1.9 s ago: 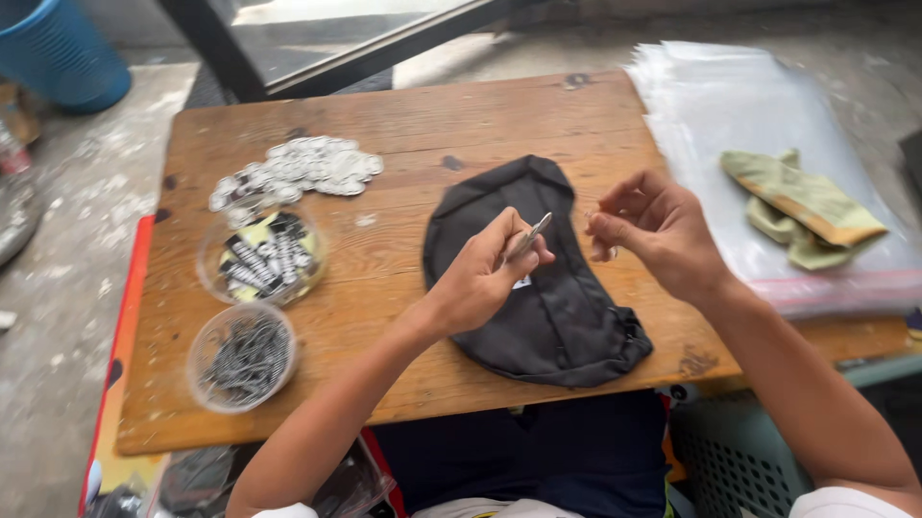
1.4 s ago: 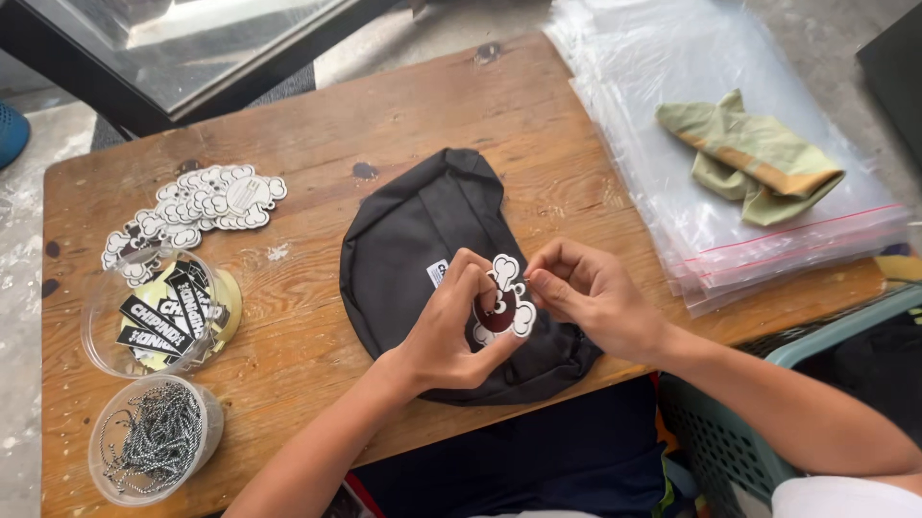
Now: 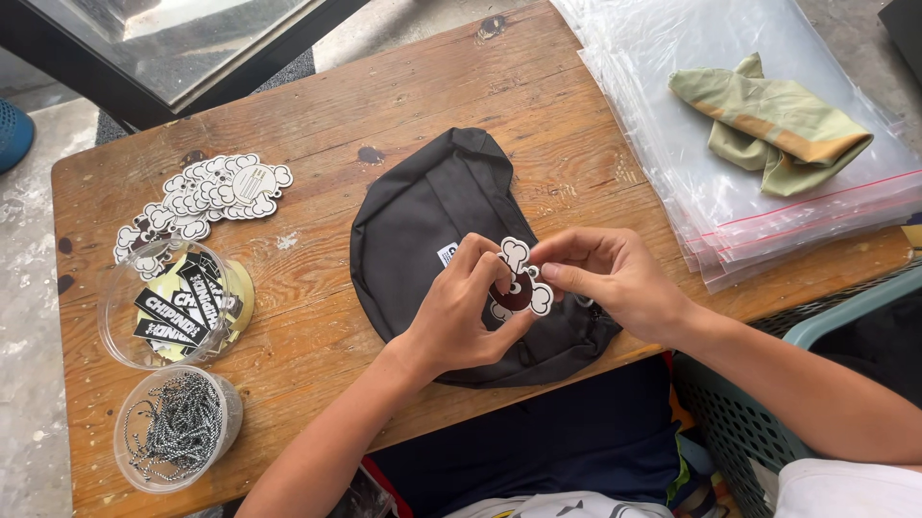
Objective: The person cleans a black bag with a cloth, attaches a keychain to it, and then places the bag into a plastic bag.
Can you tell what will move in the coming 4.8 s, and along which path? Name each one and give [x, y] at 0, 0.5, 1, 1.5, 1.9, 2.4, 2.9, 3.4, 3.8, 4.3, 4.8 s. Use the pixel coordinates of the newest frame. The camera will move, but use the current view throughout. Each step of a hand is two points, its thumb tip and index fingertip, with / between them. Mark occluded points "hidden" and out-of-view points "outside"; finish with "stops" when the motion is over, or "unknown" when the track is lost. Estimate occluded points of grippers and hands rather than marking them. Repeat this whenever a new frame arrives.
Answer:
skull and crossbones tag: [516, 285] [514, 287] [517, 298] [522, 308] [537, 307] [534, 292] [533, 300] [532, 305] stops
metal ball chain: [536, 268] [524, 268] [545, 277] [564, 289] [558, 296] [566, 287] [571, 291] stops
left hand: [532, 308]/[504, 293] [531, 307]/[503, 292] [529, 318]/[503, 297] [523, 338]/[533, 270] [559, 338]/[546, 283] [572, 297]/[569, 289] [565, 292]/[564, 292] [569, 295]/[573, 296] [561, 291]/[566, 296] [558, 299]/[564, 303] [571, 298]/[575, 294]
right hand: [542, 271]/[530, 258] [543, 268]/[524, 266] [558, 257]/[556, 264] [590, 269]/[588, 270] [577, 288]/[574, 288] [577, 279]/[576, 278] [582, 297]/[580, 292] [590, 267]/[590, 262] [589, 268]/[590, 264] [583, 270]/[583, 269] [580, 272]/[577, 268]

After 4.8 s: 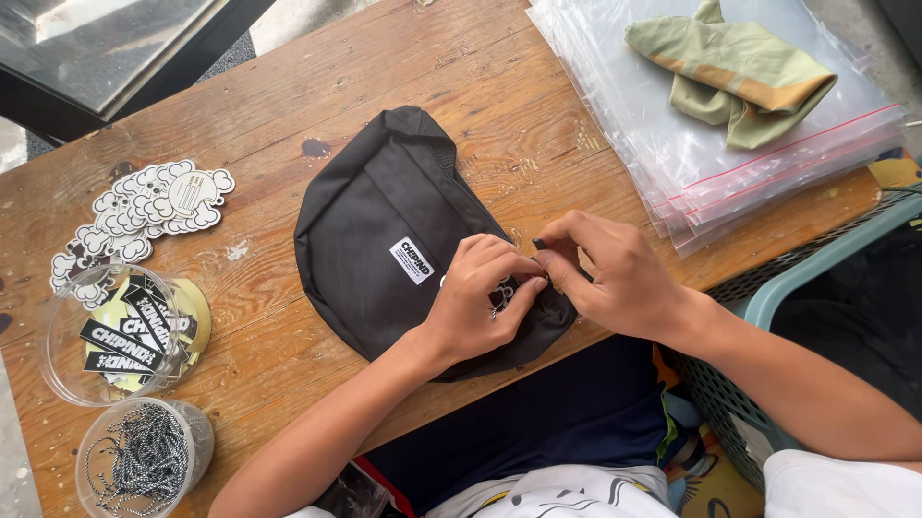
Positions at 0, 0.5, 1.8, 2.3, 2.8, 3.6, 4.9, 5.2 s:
metal ball chain: [543, 276] [540, 273] [511, 292] [515, 282] [507, 288] [525, 279] [534, 283] [536, 278]
left hand: [538, 279]/[542, 275] [539, 277]/[535, 279] [497, 264]/[530, 235] [504, 278]/[518, 249] [486, 260]/[513, 243] [521, 280]/[518, 281] stops
right hand: [545, 251]/[541, 248] [555, 279]/[552, 270] [507, 310]/[518, 288] [519, 280]/[519, 279] [502, 303]/[499, 288] [531, 274]/[537, 272] [557, 294]/[564, 290] [552, 255]/[553, 262]

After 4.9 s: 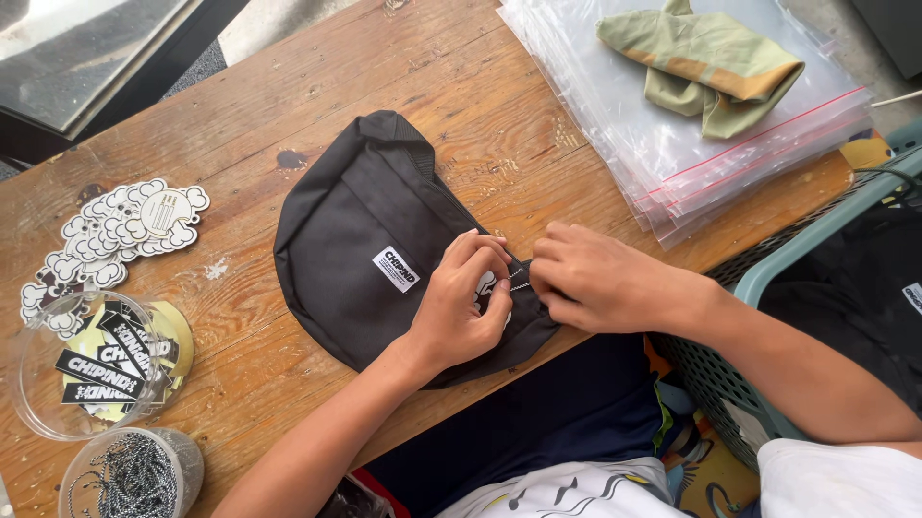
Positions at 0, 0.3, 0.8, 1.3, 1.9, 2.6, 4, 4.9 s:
metal ball chain: [520, 283] [522, 278] [517, 267] [520, 269] [512, 263] [506, 271] [505, 276] [513, 274]
left hand: [505, 280]/[503, 285] [506, 277]/[506, 281] [520, 280]/[521, 283] [516, 273]/[518, 277] [506, 261]/[507, 264] [505, 264]/[505, 269] [514, 278]/[505, 281] [507, 268]/[513, 274]
right hand: [544, 293]/[551, 289] [536, 255]/[538, 261] [517, 256]/[520, 262] [525, 278]/[530, 260] [526, 260]/[525, 264] [514, 264]/[507, 263] [521, 265]/[512, 276] [522, 261]/[520, 271]

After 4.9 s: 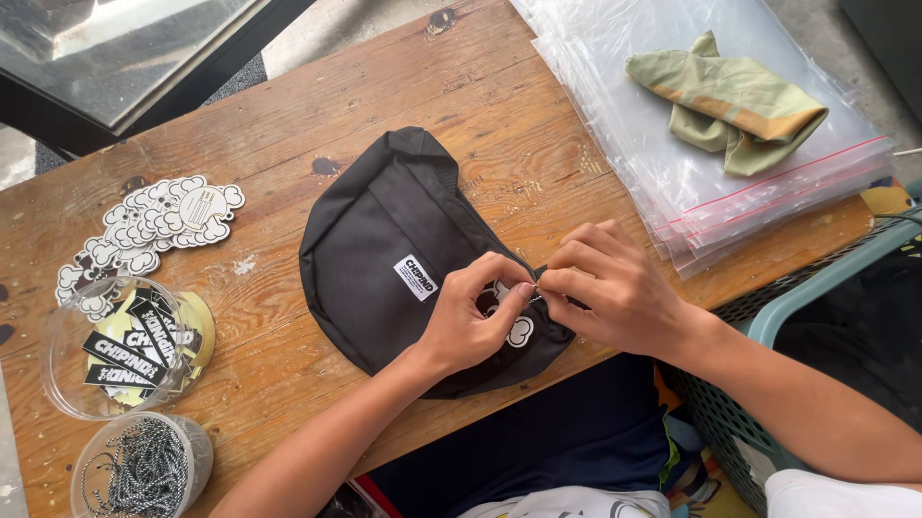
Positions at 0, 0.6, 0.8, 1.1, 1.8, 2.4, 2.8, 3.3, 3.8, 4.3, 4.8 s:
skull and crossbones tag: [503, 312] [504, 312] [504, 314] [505, 313] [508, 309] [506, 314] [523, 302] [514, 307] [514, 309] [526, 313] [485, 315]
metal ball chain: [534, 291] [532, 295] [531, 293] [531, 291] [533, 287] [520, 290] [536, 294] [533, 295] [537, 303] [550, 294] [530, 317]
left hand: [529, 285]/[535, 291] [516, 287]/[513, 298] [513, 289]/[508, 298] [524, 287]/[523, 294] [527, 285]/[527, 296] [517, 288]/[518, 298] [530, 289]/[531, 293] [525, 288]/[527, 295] [532, 291]/[528, 304] [543, 318]/[536, 290] [521, 406]/[506, 376]
right hand: [544, 279]/[542, 289] [544, 277]/[553, 285] [543, 280]/[553, 287] [538, 284]/[546, 299] [540, 285]/[540, 288] [534, 292]/[534, 298] [543, 288]/[549, 296] [544, 283]/[540, 286] [549, 285]/[546, 294] [556, 276]/[561, 283] [455, 231]/[458, 208]

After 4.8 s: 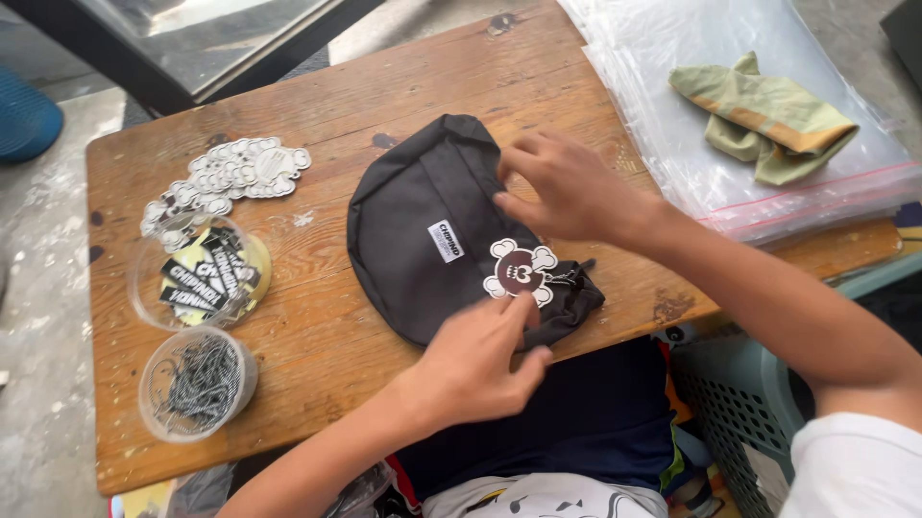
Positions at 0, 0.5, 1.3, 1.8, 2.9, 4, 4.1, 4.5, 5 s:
black crescent bag: [449, 235] [457, 222] outside [878, 462] outside hidden hidden hidden hidden
skull and crossbones tag: [519, 272] [468, 293] [878, 415] [784, 417] hidden hidden hidden hidden hidden
metal ball chain: [559, 278] [488, 329] [825, 400] hidden hidden hidden hidden hidden hidden
green cloth: [764, 119] [764, 119] [764, 119] [764, 119] [662, 97] [412, 338] [425, 361] [361, 168] [416, 234]
clear zip plastic bag: hidden hidden hidden hidden [613, 150] [468, 193] stops
left hand: [542, 356]/[530, 329] [435, 354]/[420, 323] [854, 335]/[909, 329] [806, 389]/[838, 368] [587, 197]/[586, 202] [419, 235]/[414, 189] [426, 252]/[413, 189] [469, 325]/[410, 205] [469, 325]/[407, 206]
right hand: [499, 198]/[504, 177] [506, 136]/[521, 123] outside [865, 490]/[879, 501] [718, 98]/[705, 73] [456, 335]/[433, 334] [467, 342]/[434, 342] [399, 167]/[374, 156] [429, 252]/[409, 229]

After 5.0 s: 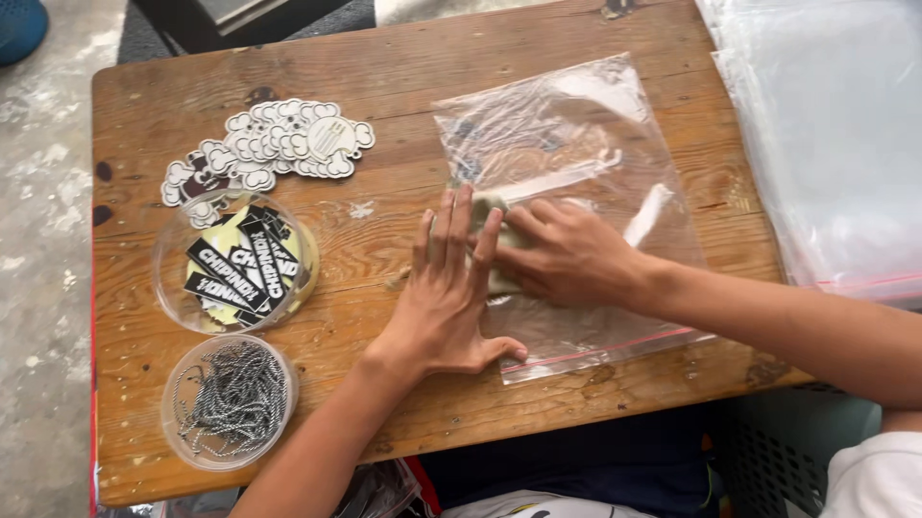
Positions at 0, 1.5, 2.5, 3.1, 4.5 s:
green cloth: [490, 242] [659, 174] [471, 348] [423, 109] [523, 332]
left hand: [537, 353]/[495, 214] [532, 368]/[505, 233] [510, 305]/[490, 194] [535, 338]/[495, 216] [505, 292]/[504, 209]
right hand: [502, 265]/[483, 235] [642, 223]/[638, 175] [491, 358]/[459, 327] [450, 136]/[431, 107] [546, 343]/[514, 311]

